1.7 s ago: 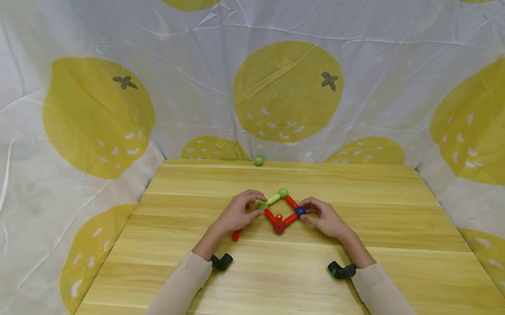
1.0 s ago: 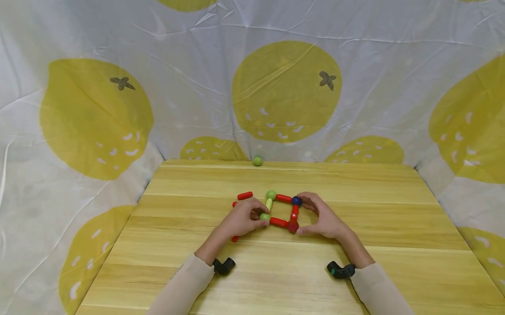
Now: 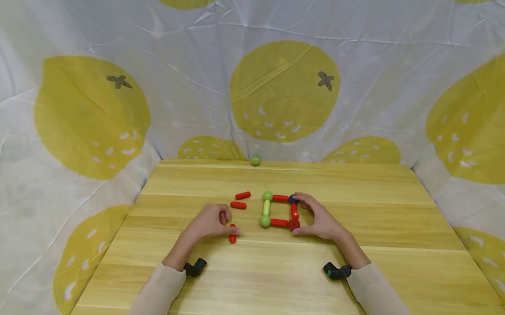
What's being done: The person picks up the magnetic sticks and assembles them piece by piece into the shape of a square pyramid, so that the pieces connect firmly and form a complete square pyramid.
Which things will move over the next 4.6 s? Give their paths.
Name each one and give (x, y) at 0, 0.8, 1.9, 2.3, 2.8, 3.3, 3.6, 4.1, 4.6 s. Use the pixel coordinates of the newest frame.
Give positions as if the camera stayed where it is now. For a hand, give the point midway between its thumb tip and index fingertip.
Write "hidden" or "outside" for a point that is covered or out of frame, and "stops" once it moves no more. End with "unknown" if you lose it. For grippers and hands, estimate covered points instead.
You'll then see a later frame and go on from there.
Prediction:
red magnetic stick: (233, 234) (249, 212) (269, 214) (273, 214) (283, 220) (294, 216) stops
red magnetic stick: (238, 206) (238, 206) (238, 206) (238, 206) (238, 206) (238, 206) (238, 206) (239, 206) (248, 202)
left hand: (229, 228) (246, 213) (263, 212) (257, 205) (257, 213) (261, 222) (249, 211) (234, 209) (244, 204)

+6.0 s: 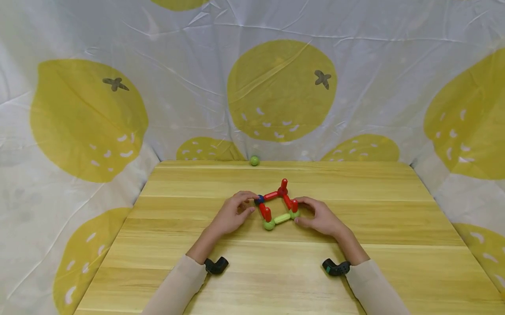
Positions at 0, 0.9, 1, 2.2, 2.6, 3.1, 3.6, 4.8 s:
red magnetic stick: (294, 206) (294, 194) (294, 194) (290, 191) stops
red magnetic stick: (267, 214) (286, 218) (288, 218) stops
red magnetic stick: (242, 195) (242, 195) (242, 195) (242, 195) (240, 197) (253, 205) (264, 211) (263, 213)
left hand: (252, 205) (258, 218) (259, 219) (238, 194) (238, 199) (249, 208) (260, 214) (259, 201)

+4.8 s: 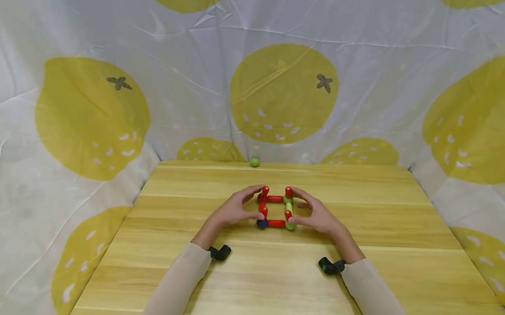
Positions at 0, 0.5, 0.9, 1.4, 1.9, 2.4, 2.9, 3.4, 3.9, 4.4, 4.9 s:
green magnetic ball: (255, 162) (255, 162) (255, 162) (255, 162) (255, 162) (255, 162) (255, 162) (254, 166) (246, 176) (256, 185) (270, 192)
left hand: (260, 201) (265, 202) (265, 203) (266, 203) (265, 203) (252, 174) (250, 162) (252, 169) (246, 177) (255, 185) (268, 193)

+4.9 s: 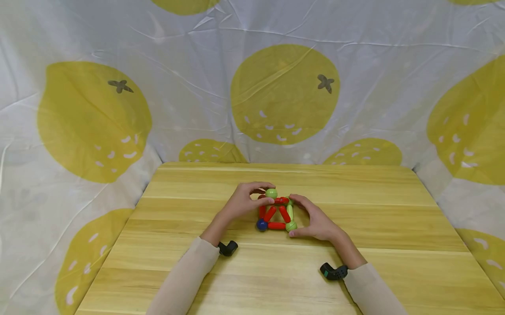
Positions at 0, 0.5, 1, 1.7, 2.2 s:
left hand: (269, 195) (275, 201) stops

